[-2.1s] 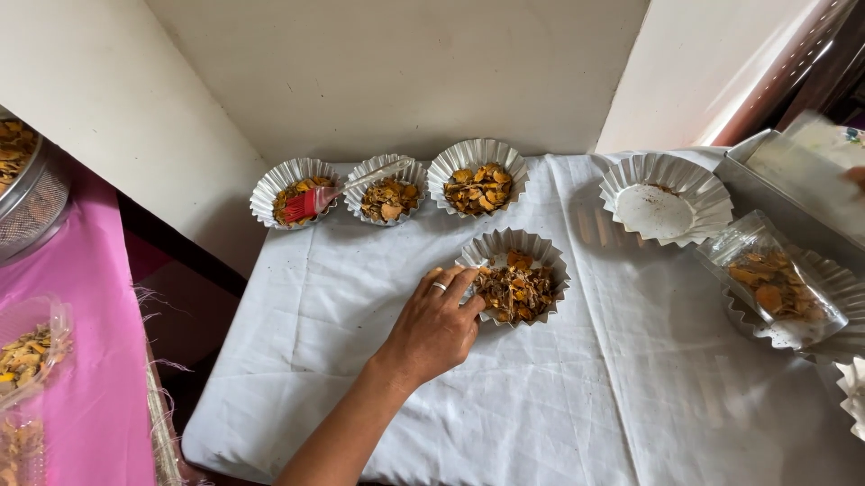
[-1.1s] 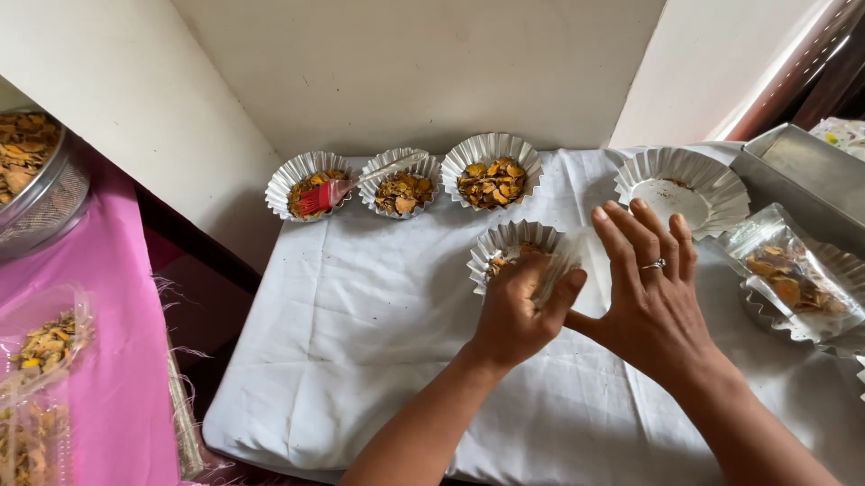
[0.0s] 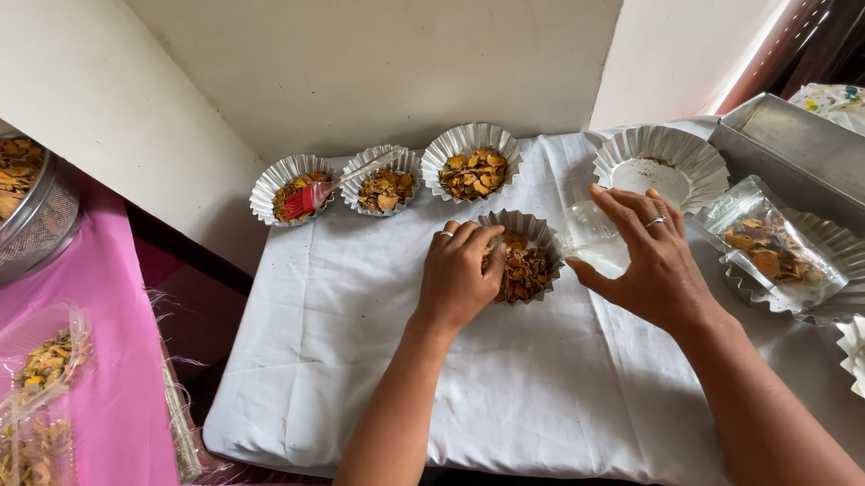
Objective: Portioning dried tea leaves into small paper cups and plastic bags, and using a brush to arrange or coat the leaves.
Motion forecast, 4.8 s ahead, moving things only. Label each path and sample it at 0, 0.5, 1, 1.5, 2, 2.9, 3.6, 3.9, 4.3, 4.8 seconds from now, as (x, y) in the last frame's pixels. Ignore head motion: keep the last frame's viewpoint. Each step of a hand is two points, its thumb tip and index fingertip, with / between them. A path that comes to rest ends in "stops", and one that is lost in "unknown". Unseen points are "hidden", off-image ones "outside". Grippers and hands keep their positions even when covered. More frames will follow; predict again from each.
small clear plastic bag: (595, 235) (583, 243) (573, 245) (557, 246) (546, 251) (542, 243) (552, 241) (554, 241) (551, 244) (529, 191)
handful of dried orange-brown tea pieces: (519, 269) (526, 265) (507, 264) (474, 242) (481, 251) (484, 251) (493, 253) (503, 251) (503, 230) (504, 205)
left hand: (502, 247)/(501, 231) (508, 277)/(506, 253) (499, 262)/(505, 256) (487, 235)/(493, 227) (508, 251)/(515, 225) (511, 231)/(518, 197) (515, 226)/(526, 211) (518, 227)/(524, 224) (548, 260)/(538, 242) (496, 211)/(506, 197)
right hand: (574, 263)/(590, 187) (569, 272)/(574, 195) (563, 279)/(567, 201) (549, 276)/(557, 199) (531, 280)/(538, 203) (525, 277)/(550, 200) (530, 270)/(564, 193) (531, 267)/(567, 192) (532, 274)/(555, 201) (597, 211)/(589, 192)

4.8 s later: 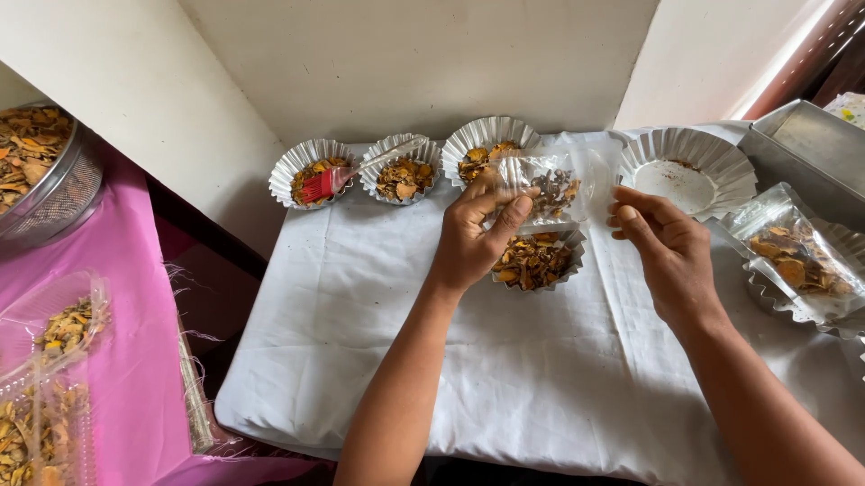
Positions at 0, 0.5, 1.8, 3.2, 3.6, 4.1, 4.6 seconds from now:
small clear plastic bag: (557, 186) (563, 191) (579, 206) (607, 225) (595, 233) (587, 238) (581, 244)
handful of dried orange-brown tea pieces: (551, 192) (557, 195) (582, 215) (616, 240) (615, 240) (611, 245) hidden
left hand: (524, 204)/(534, 191) (533, 210)/(543, 199) (555, 236)/(563, 201) (515, 286)/(515, 253) (530, 292)/(531, 262) (527, 265)/(521, 243) (529, 244)/(535, 221)
right hand: (626, 211)/(617, 191) (615, 217)/(612, 209) (635, 201)/(631, 207) (580, 253)/(615, 185) (575, 263)/(597, 194) (573, 271)/(589, 202) (567, 276)/(575, 207)

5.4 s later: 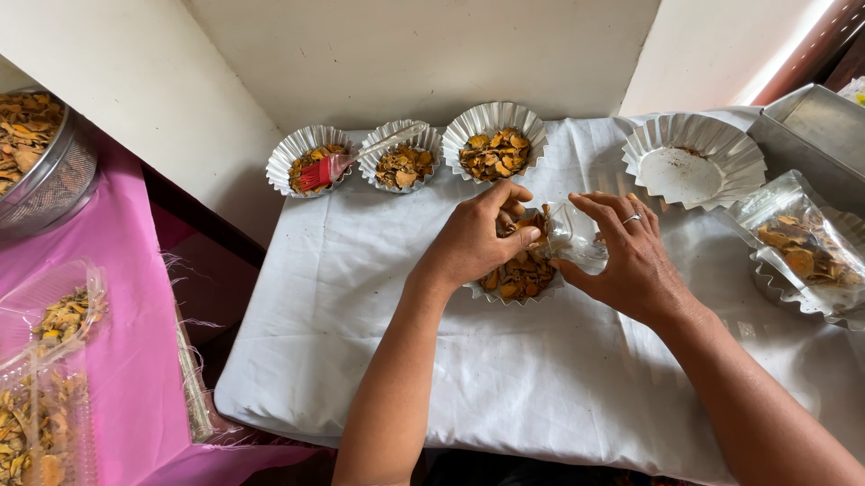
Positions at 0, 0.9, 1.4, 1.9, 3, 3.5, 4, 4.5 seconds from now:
small clear plastic bag: (576, 235) (572, 236) (581, 233) (615, 203) (603, 217) (582, 224) (578, 230) (595, 225)
left hand: (536, 235)/(529, 201) (523, 223)/(539, 196) (551, 224)/(549, 221) (531, 195)/(533, 185) (515, 273)/(530, 232) (538, 277)/(527, 237) (539, 271)/(522, 251) (527, 226)/(508, 226)
right hand: (562, 269)/(572, 199) (558, 267)/(573, 195) (559, 263)/(582, 193) (577, 231)/(638, 163) (586, 247)/(622, 168) (574, 257)/(596, 173) (572, 262)/(592, 179) (581, 252)/(599, 193)

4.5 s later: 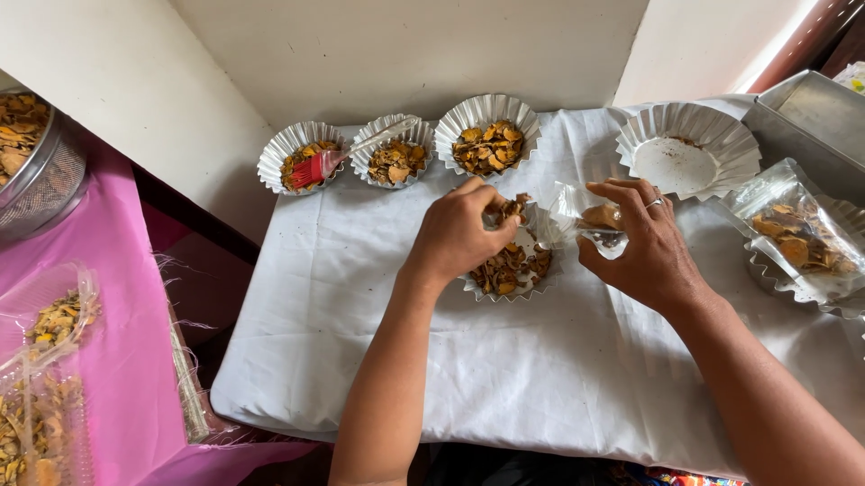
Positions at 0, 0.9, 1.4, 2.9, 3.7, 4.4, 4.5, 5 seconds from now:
small clear plastic bag: (589, 217) (567, 227) (566, 223) (595, 218) (588, 219) (568, 231) stops
left hand: (521, 220)/(502, 220) (534, 224)/(524, 201) (519, 211)/(533, 191) (493, 282)/(509, 248) (510, 226)/(510, 205) (537, 231)/(534, 204) (539, 231)/(533, 197) (514, 229)/(533, 187)
right hand: (575, 245)/(593, 185) (563, 254)/(577, 188) (563, 254)/(581, 186) (566, 251)/(600, 181) (572, 247)/(591, 181) (558, 253)/(569, 189) (554, 259)/(567, 190) (553, 256)/(574, 187)

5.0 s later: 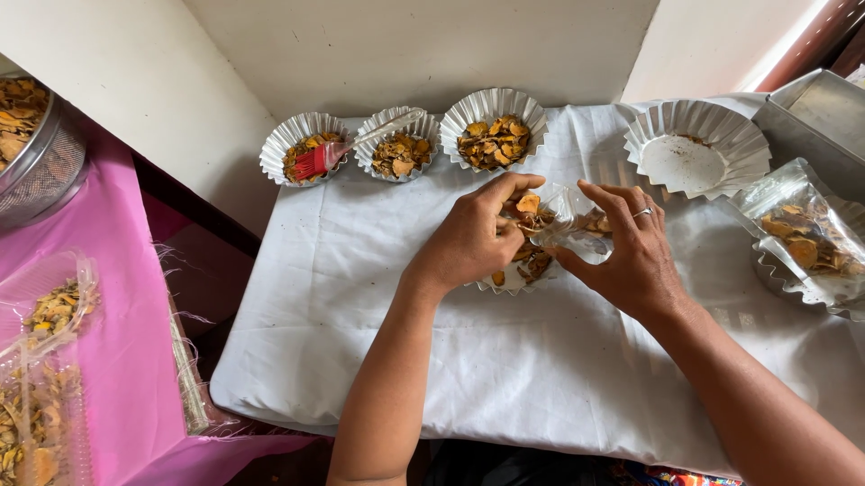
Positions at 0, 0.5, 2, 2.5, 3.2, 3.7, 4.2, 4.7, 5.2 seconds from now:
small clear plastic bag: (574, 223) (579, 225) (620, 188) (596, 210) (592, 214) (581, 223) (570, 231) (564, 227) (562, 226)
left hand: (522, 224)/(541, 181) (520, 196)/(540, 170) (524, 206)/(525, 188) (534, 264)/(524, 244) (511, 241)/(513, 234) (526, 178)/(525, 167) (552, 190)/(540, 168) (535, 192)/(531, 178) (527, 193)/(522, 164)
right hand: (559, 252)/(582, 182) (556, 252)/(587, 180) (591, 221)/(641, 160) (576, 237)/(614, 175) (578, 244)/(606, 175) (572, 249)/(589, 185) (557, 255)/(578, 192) (556, 254)/(579, 188) (552, 252)/(574, 186)

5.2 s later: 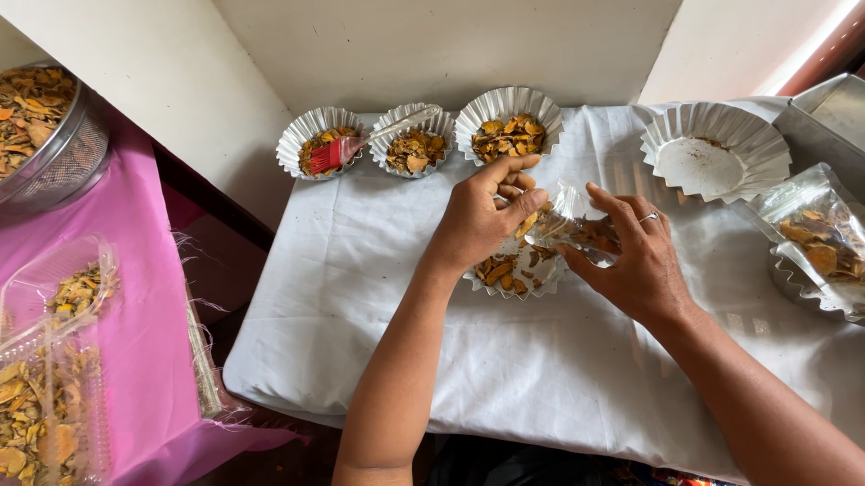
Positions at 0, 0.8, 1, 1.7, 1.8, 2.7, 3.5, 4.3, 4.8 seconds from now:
small clear plastic bag: (576, 225) (591, 221) (591, 221) (579, 233) (579, 234) (626, 186) (605, 197) (595, 218) (586, 223)
left hand: (542, 192)/(538, 162) (546, 188)/(568, 163) (558, 193)/(564, 159) (563, 217)/(558, 212) (572, 219)/(563, 212) (558, 198)/(562, 175) (494, 277)/(509, 240) (539, 200)/(540, 182) (559, 195)/(556, 172)
right hand: (565, 252)/(590, 186) (568, 246)/(603, 179) (569, 247)/(605, 179) (550, 272)/(589, 182) (548, 273)/(592, 180) (602, 222)/(653, 163) (590, 231)/(629, 170) (582, 246)/(607, 180) (574, 255)/(595, 187)

